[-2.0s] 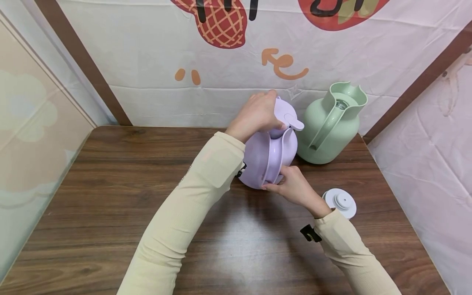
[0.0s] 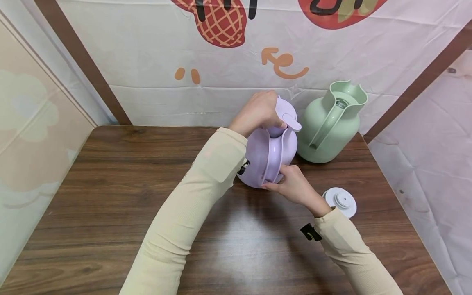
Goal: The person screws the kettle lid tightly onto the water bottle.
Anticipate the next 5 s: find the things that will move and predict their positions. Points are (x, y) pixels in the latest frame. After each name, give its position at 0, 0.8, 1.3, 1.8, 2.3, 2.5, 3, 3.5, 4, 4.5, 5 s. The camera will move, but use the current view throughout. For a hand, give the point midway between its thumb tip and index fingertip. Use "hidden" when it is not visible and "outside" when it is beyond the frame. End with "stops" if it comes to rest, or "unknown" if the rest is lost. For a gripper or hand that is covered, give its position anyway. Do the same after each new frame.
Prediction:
left hand: (270, 118) (269, 117) (268, 117) (267, 115) (269, 113) (270, 116) (274, 117) (276, 125) stops

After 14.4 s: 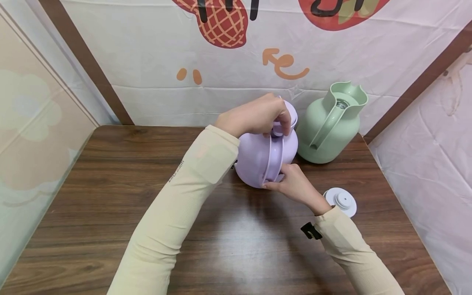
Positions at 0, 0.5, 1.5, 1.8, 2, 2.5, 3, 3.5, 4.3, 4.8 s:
left hand: (264, 132) (268, 131) (264, 134) (259, 137) (249, 141) (244, 164) (253, 178) (260, 185) stops
right hand: (255, 179) (255, 179) (255, 179) (255, 179) (255, 179) (258, 181) (267, 182) (274, 183) (274, 195) (273, 204)

